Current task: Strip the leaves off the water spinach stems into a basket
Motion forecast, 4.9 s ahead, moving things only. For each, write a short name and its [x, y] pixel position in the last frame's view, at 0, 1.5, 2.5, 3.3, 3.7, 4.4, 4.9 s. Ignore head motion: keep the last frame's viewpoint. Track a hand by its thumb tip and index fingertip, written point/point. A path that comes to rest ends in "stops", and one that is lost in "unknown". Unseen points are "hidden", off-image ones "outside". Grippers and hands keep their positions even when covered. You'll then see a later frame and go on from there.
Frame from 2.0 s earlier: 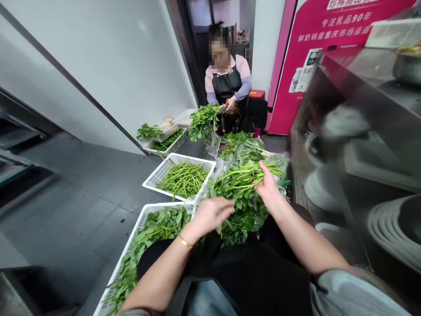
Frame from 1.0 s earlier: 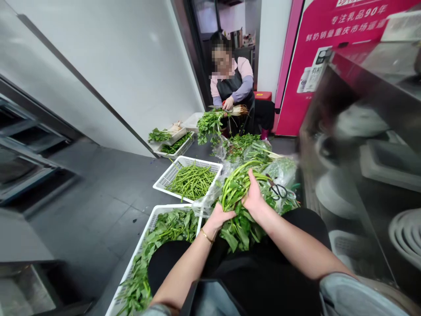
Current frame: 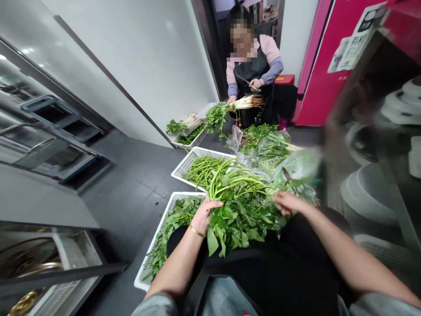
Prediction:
bunch of water spinach: [232, 200] [232, 203] [234, 209] [239, 207] [235, 211] [227, 213] [222, 215]
left hand: [223, 204]/[224, 195] [220, 204]/[224, 201] [238, 220]/[235, 214] [233, 221]/[234, 219] [222, 218]/[232, 211] [220, 219]/[234, 210] [209, 227]/[222, 213]
right hand: [275, 185]/[282, 192] [233, 197]/[232, 194] [239, 186]/[244, 190] [245, 178]/[247, 180] [272, 186]/[266, 180] [251, 219]/[249, 213] [278, 168]/[278, 169]

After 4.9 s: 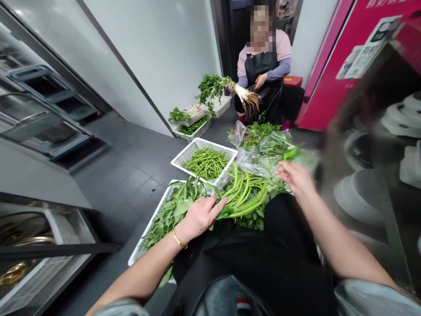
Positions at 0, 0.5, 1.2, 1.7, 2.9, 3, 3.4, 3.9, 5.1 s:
bunch of water spinach: [227, 200] [224, 199] [229, 196] [229, 194] [249, 188] [242, 185] [231, 176] [226, 183] [208, 185]
left hand: [213, 211]/[228, 198] [218, 205]/[232, 195] [223, 201]/[235, 193] [218, 200]/[231, 192] [213, 170]/[211, 166] [222, 165]/[220, 163] [216, 157]/[216, 153] [212, 167]/[212, 164] [186, 171]/[182, 171]
right hand: [283, 162]/[282, 163] [237, 184]/[240, 186] [241, 182]/[241, 186] [256, 168]/[253, 171] [236, 164]/[238, 167] [226, 170]/[226, 168] [249, 169]/[246, 162] [244, 186]/[242, 184] [270, 186]/[263, 187]

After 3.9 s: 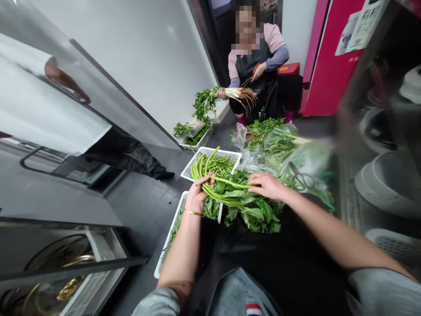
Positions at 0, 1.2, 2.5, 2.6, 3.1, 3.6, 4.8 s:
bunch of water spinach: [227, 191] [209, 197] [176, 195] [177, 193] [190, 196] [189, 194] [209, 201]
left hand: [211, 178]/[211, 175] [188, 186]/[184, 186] [172, 193]/[167, 190] [171, 193]/[167, 190] [185, 193]/[181, 191] [186, 191]/[182, 189] [200, 192]/[199, 194]
right hand: [245, 192]/[243, 190] [270, 190]/[265, 191] [283, 159]/[286, 162] [272, 163]/[272, 161] [268, 165]/[272, 174] [249, 191]/[252, 191] [270, 152]/[276, 161]

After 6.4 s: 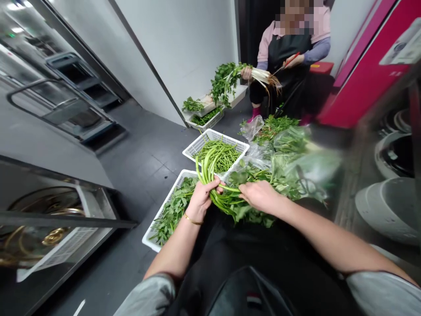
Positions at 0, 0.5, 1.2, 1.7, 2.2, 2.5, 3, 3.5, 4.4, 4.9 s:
bunch of water spinach: [225, 195] [203, 198] [227, 194] [226, 189] [224, 189] [229, 190] [217, 191] [224, 197] [225, 199] [225, 194]
left hand: [220, 181]/[219, 180] [193, 183]/[192, 181] [221, 181]/[219, 182] [224, 186]/[220, 183] [221, 185]/[218, 184] [232, 186]/[230, 187] [208, 184]/[208, 183] [218, 185]/[214, 191] [213, 180]/[211, 182] [218, 179]/[215, 181]
right hand: [244, 196]/[245, 192] [225, 146]/[228, 145] [278, 182]/[275, 178] [247, 198]/[247, 199] [259, 174]/[258, 180] [238, 196]/[242, 196] [272, 182]/[278, 184] [257, 187]/[257, 185] [255, 189]/[262, 192] [255, 184]/[261, 190]

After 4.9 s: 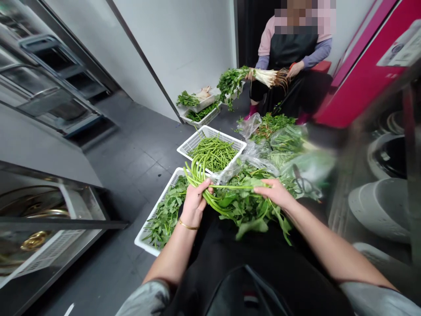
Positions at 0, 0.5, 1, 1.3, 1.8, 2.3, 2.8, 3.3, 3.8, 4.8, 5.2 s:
bunch of water spinach: [222, 197] [214, 189] [217, 197] [217, 194] [215, 198] [223, 201] [211, 199] [212, 203] [201, 203] [212, 202] [207, 200]
left hand: [215, 181]/[211, 183] [211, 182]/[206, 182] [209, 185]/[206, 186] [212, 182]/[209, 184] [210, 184]/[207, 186] [211, 185]/[209, 188] [200, 189]/[198, 188] [210, 192]/[209, 193] [191, 188]/[188, 187] [209, 196]/[207, 195] [205, 191]/[203, 191]
right hand: [254, 186]/[259, 191] [295, 163]/[289, 169] [254, 185]/[252, 184] [269, 184]/[256, 179] [281, 167]/[282, 174] [253, 193]/[255, 201] [241, 199]/[230, 194] [262, 178]/[252, 173] [284, 187]/[274, 186] [266, 184]/[262, 181] [253, 186]/[245, 176]

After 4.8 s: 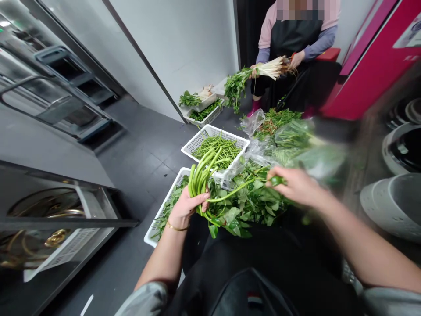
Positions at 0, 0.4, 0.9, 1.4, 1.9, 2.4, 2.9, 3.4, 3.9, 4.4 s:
bunch of water spinach: [214, 202] [208, 200] [214, 198] [216, 200] [221, 196] [214, 183] [205, 168] [195, 163] [211, 181] [187, 187]
left hand: [210, 196]/[209, 194] [206, 191]/[204, 191] [208, 189]/[207, 189] [213, 187]/[211, 189] [217, 179]/[214, 181] [210, 171]/[212, 170] [200, 159]/[201, 160] [188, 160]/[191, 162] [207, 172]/[208, 172] [181, 190]/[179, 196]
right hand: [269, 182]/[264, 180] [255, 185]/[247, 175] [251, 181]/[249, 178] [233, 186]/[233, 188] [235, 197]/[229, 177] [215, 182]/[211, 178] unknown

